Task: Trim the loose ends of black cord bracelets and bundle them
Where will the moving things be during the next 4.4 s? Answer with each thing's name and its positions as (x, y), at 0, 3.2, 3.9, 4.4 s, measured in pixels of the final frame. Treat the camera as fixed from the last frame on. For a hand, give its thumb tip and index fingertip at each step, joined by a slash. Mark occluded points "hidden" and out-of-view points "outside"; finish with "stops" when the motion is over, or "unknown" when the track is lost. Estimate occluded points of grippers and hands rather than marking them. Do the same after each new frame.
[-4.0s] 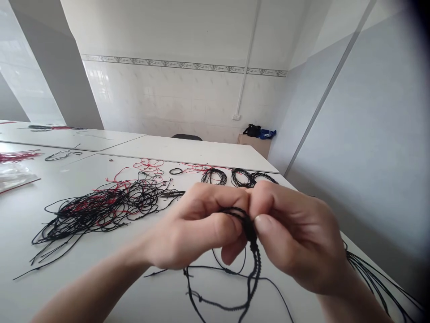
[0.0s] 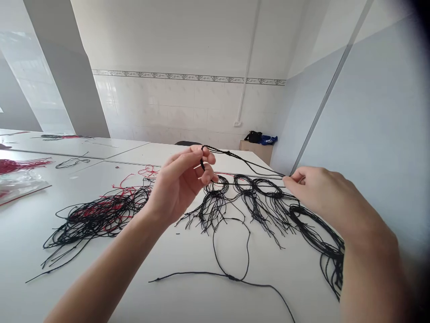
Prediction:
black cord bracelet: (239, 170) (234, 285) (234, 259) (232, 275)
left hand: (205, 153)/(209, 156) (229, 232)/(217, 247) (230, 255)/(213, 247) (190, 277)/(193, 266)
right hand: (293, 187)/(310, 194) (274, 211)/(295, 226) (244, 232)/(259, 227) (268, 284)/(274, 291)

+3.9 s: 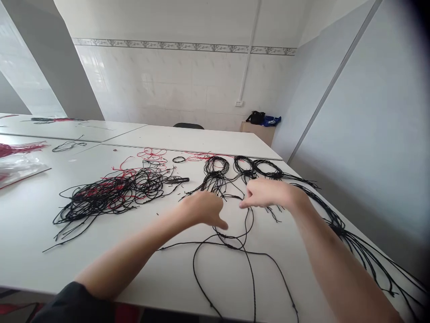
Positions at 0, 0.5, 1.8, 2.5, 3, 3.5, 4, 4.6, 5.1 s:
black cord bracelet: (232, 231) (230, 244) stops
black cord bracelet: hidden hidden hidden (103, 189) (91, 159) (147, 197) (140, 225) (141, 207) (160, 195)
left hand: (228, 228)/(212, 222) (191, 248)/(194, 239) (134, 205)/(139, 204) (98, 177)/(94, 180) (80, 122)/(77, 127) (155, 204)/(152, 208) (155, 236)/(157, 237) (128, 216)/(136, 199) (123, 207)/(133, 196)
right hand: (242, 208)/(257, 203) (262, 252)/(268, 257) (256, 249)/(256, 257) unknown

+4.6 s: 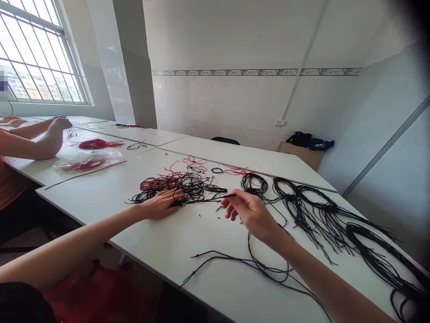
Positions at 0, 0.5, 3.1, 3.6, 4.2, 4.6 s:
black cord bracelet: (205, 200) (223, 194) hidden (276, 188) (280, 189) (261, 192)
left hand: (177, 207)/(183, 195) (174, 198)/(181, 191) (155, 178)/(165, 188) unknown
right hand: (227, 192)/(224, 205) (263, 192)/(266, 214) unknown

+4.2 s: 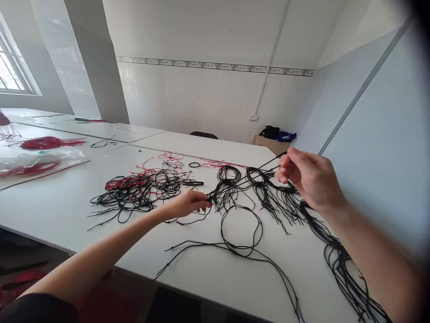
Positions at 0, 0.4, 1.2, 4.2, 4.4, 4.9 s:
black cord bracelet: (242, 179) (227, 184) (200, 211) (284, 153) (272, 142) (279, 163)
left hand: (210, 204)/(207, 211) (199, 199)/(197, 201) (198, 204)/(194, 206) (259, 151)/(259, 163) (235, 134)/(231, 143) (243, 178)/(238, 175)
right hand: (283, 150)/(284, 171) (268, 162)/(271, 179) (202, 198)/(204, 204) (338, 141)/(343, 151) (341, 140)/(340, 152) (359, 137)/(362, 150)

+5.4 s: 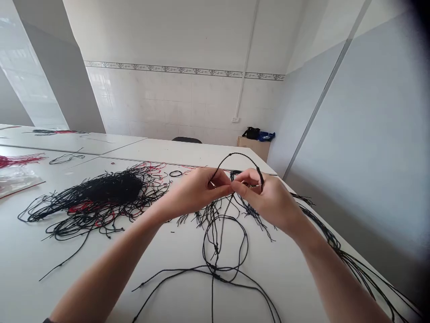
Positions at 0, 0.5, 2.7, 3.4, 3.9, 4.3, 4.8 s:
black cord bracelet: (232, 184) (217, 168) (293, 320) (292, 207) (272, 221) (237, 246) (245, 254)
black cord bracelet: hidden hidden (228, 277) (226, 252) (220, 256) stops
left hand: (235, 187)/(228, 193) (195, 146)/(196, 145) (226, 234)/(224, 238) (213, 228)/(210, 230) (241, 214)/(239, 204) (231, 191)/(216, 211) (242, 203)/(242, 206)
right hand: (233, 181)/(238, 188) (252, 181)/(255, 186) (277, 200)/(278, 204) (311, 174)/(311, 179) unknown

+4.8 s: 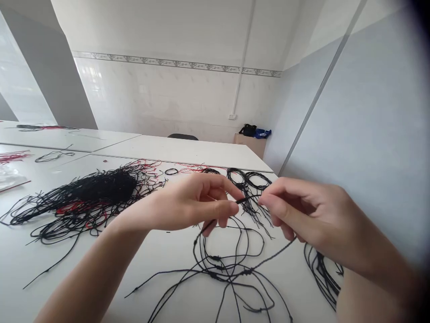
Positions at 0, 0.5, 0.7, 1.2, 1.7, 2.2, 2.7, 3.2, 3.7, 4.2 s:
black cord bracelet: (216, 264) (216, 264) (216, 264) (216, 264) (216, 264) (216, 264) (216, 265) (214, 267) (223, 240) (232, 231)
black cord bracelet: (214, 274) (214, 274) (214, 274) (214, 274) (214, 274) (214, 274) (215, 273) (214, 276) (222, 245) (233, 234)
black cord bracelet: (243, 260) (234, 303) (225, 274) (225, 272) (223, 271) (223, 267) (221, 271) (219, 272) (231, 247) (240, 237)
black cord bracelet: (216, 256) (216, 256) (216, 256) (216, 256) (216, 256) (216, 256) (215, 257) (212, 261) hidden (231, 217)
left hand: (240, 206)/(240, 208) (237, 213)/(235, 222) (236, 215)/(232, 220) (236, 226)/(235, 227) (233, 224)/(234, 226) (221, 208)/(222, 208) (221, 217)/(221, 218) (222, 215)/(223, 209) (231, 181)/(235, 201) (240, 194)/(245, 210)
right hand: (262, 197)/(274, 219) (280, 216)/(294, 246) (261, 224)/(274, 236) (251, 228)/(254, 231) (255, 230)/(255, 236) (242, 215)/(241, 217) (230, 220)/(233, 219) (232, 214)/(236, 219) (249, 167)/(255, 190) (249, 186)/(250, 198)

